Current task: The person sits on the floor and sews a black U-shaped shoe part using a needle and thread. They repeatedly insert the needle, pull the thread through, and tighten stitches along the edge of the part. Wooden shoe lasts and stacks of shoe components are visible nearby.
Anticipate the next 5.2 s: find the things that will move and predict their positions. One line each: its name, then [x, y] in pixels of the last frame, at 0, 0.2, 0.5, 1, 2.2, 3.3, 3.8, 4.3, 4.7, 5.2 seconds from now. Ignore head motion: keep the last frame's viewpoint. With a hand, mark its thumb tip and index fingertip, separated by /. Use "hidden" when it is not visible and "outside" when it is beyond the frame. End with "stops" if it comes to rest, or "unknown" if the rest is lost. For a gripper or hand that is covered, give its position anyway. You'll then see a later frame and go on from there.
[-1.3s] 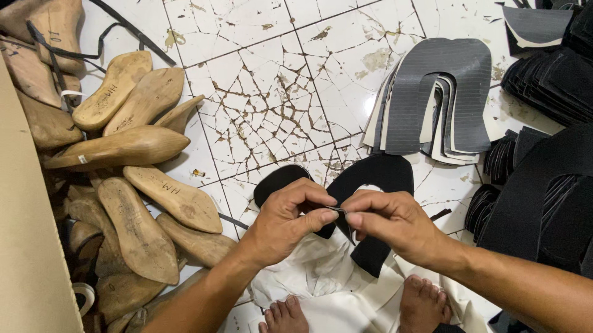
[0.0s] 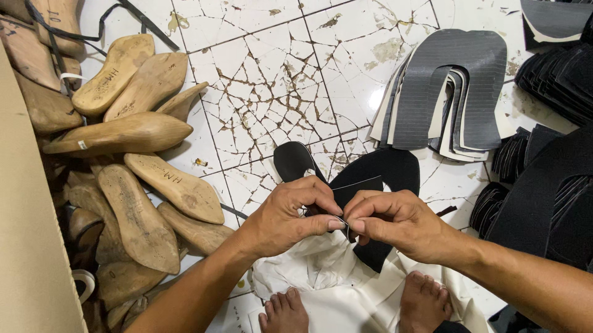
right hand: [357, 223]/[350, 233] [357, 224]/[348, 232] [358, 225]/[349, 230] [360, 221]/[357, 228] [357, 223]/[359, 221] stops

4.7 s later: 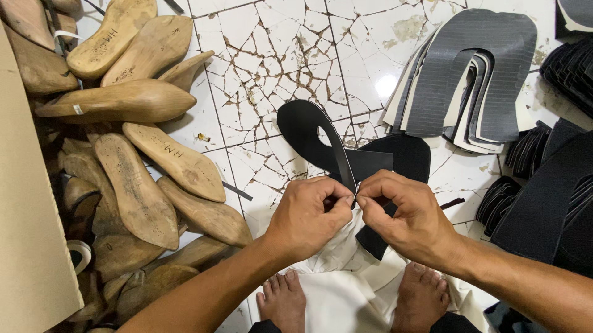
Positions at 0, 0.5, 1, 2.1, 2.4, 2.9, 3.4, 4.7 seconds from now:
left hand: [346, 203]/[348, 204] [347, 205]/[346, 206] [351, 200]/[349, 200] [356, 207]/[352, 207] [356, 210]/[352, 210] stops

